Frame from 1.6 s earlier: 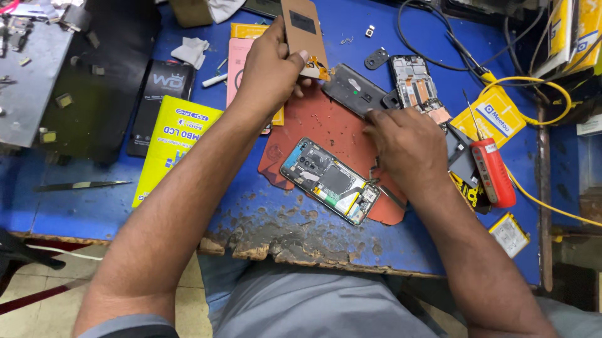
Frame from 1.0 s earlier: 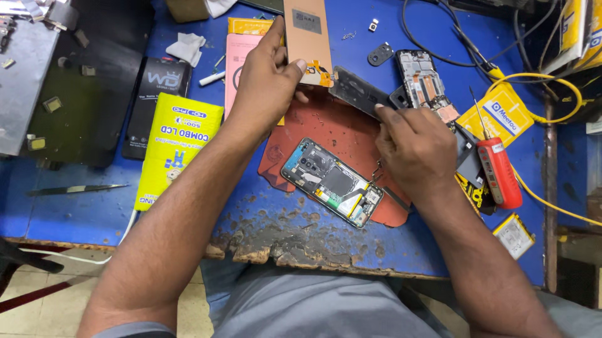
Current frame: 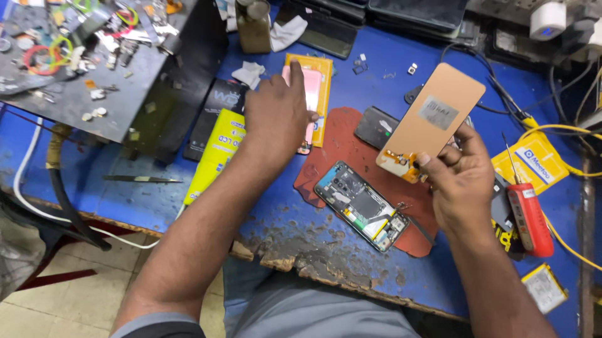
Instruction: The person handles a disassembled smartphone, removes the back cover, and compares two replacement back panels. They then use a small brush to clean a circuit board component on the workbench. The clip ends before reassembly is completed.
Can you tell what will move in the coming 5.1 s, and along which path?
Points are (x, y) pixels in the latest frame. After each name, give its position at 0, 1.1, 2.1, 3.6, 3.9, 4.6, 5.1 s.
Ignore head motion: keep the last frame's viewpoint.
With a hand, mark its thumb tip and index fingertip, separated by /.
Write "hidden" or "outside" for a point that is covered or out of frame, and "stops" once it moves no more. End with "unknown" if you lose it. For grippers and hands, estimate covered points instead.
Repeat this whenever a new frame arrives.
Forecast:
copper-backed phone screen panel: (431, 122) (320, 138) (262, 153) (228, 175) (232, 195) (256, 206) hidden
pink-backed replacement screen with printed black front: (307, 101) (256, 100) hidden hidden hidden hidden (293, 233)
left hand: (312, 119)/(290, 60) (262, 109)/(285, 81) (248, 160)/(231, 87) (190, 193)/(183, 129) (210, 246)/(183, 168) (231, 254)/(215, 174) (278, 196)/(288, 154)
right hand: (422, 154)/(443, 120) (343, 167)/(346, 125) (282, 215)/(281, 150) (289, 234)/(331, 149) (290, 252)/(343, 156) (292, 241)/(328, 195) (366, 255)/(301, 231)

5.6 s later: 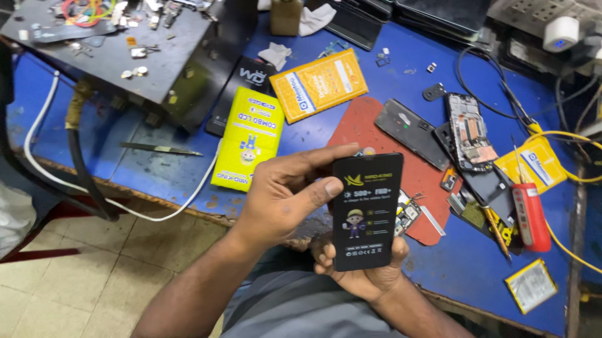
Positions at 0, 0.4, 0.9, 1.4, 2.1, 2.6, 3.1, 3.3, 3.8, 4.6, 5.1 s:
pink-backed replacement screen with printed black front: (367, 212) (370, 213) (365, 212) (362, 212) (318, 211) outside hidden hidden hidden hidden hidden
opened teal smartphone: (406, 212) (406, 212) (406, 212) (406, 212) (406, 212) (406, 212) (406, 212) (406, 212) (372, 187) (394, 169) (407, 147)
left hand: (337, 185)/(351, 149) (342, 187)/(354, 150) (336, 185)/(350, 149) (333, 185)/(345, 150) (297, 204)/(303, 191) outside outside outside (412, 336)/outside (352, 230)/(351, 234) (345, 185)/(351, 172)
right hand: (405, 242)/(337, 224) (410, 240)/(341, 232) (406, 243)/(339, 229) (404, 245)/(332, 224) (391, 250)/(322, 200) (380, 228)/(358, 208) (366, 238)/(350, 222) (361, 245)/(346, 230) (396, 224)/(414, 201) (422, 208)/(423, 182) (441, 177)/(440, 156)

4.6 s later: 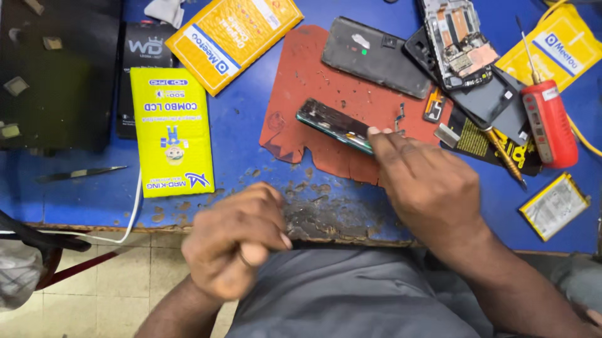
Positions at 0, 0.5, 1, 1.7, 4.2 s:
opened teal smartphone: (340, 129) (346, 97) (225, 28) (234, 34) (234, 34)
small circuit board with copper shield: (473, 60) (473, 60) (473, 60) (477, 59) (345, 159)
left hand: (263, 254)/(280, 246) (279, 170)/(281, 152) (306, 178)/(314, 153) (308, 177)/(318, 154) (122, 259)/(122, 249)
right hand: (391, 165)/(383, 134) (401, 125)/(388, 101) (268, 65)/(240, 23) (465, 75)/(506, 14) (374, 230)/(373, 202)

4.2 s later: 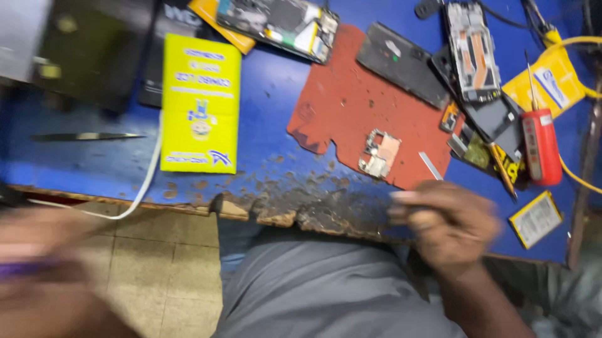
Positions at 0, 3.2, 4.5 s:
small circuit board with copper shield: (379, 154) (379, 154) (389, 141)
purple cleaning brush: (24, 269) outside (403, 177)
left hand: (166, 223)/(164, 213) (312, 167)/(321, 145) (363, 147)/(407, 107)
right hand: (408, 220)/(404, 195) outside (433, 194)/(435, 179)

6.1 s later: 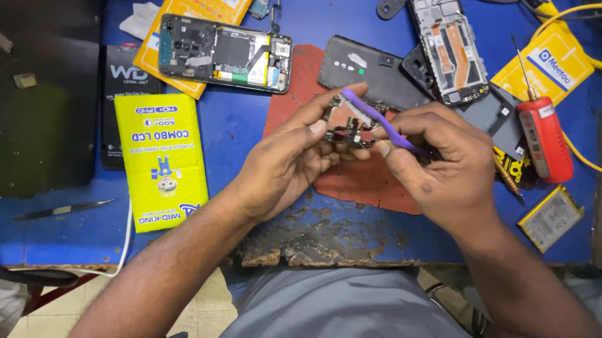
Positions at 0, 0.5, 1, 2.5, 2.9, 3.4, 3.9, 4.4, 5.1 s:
small circuit board with copper shield: (351, 124) (358, 124) (355, 136) (355, 155) (348, 158) (326, 125) (341, 122) (365, 175) (360, 173)
purple cleaning brush: (381, 122) (363, 154) (389, 111) (366, 189) (386, 162) outside (446, 72) (425, 184) (398, 188)
left hand: (324, 124)/(360, 90) (339, 139)/(360, 99) (334, 135)/(359, 112) (343, 156)/(363, 133) (340, 160)/(353, 130) (325, 142)/(332, 98) (333, 149)/(338, 91) (348, 204)/(386, 124) (348, 204)/(381, 124)
right hand: (384, 144)/(387, 135) (364, 161)/(376, 133) (378, 133)/(378, 118) (361, 164)/(390, 131) (365, 164)/(389, 120) (382, 4)/outside (488, 93)/(487, 81) (460, 193)/(473, 180) (432, 196)/(440, 187)

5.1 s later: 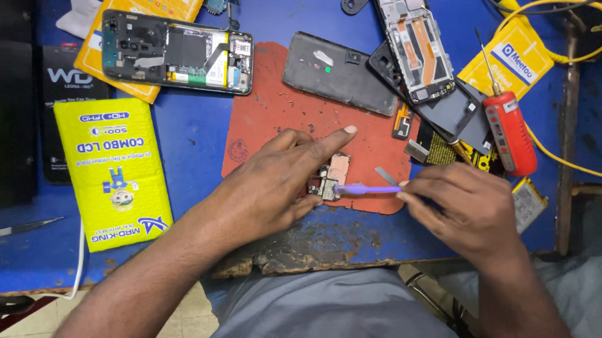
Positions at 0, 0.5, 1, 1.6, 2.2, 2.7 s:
purple cleaning brush: (370, 190) (352, 193) (355, 203) (344, 198) (345, 195) (367, 212)
left hand: (319, 209)/(347, 126) (308, 196)/(341, 124) (316, 210)/(349, 134) (317, 209)/(344, 131) (324, 209)/(347, 132) (322, 209)/(346, 133)
right hand: (403, 196)/(410, 187) (381, 204)/(388, 197) (383, 220)/(392, 215) (374, 238)/(368, 211) (372, 237)/(368, 211) (398, 246)/(397, 226)

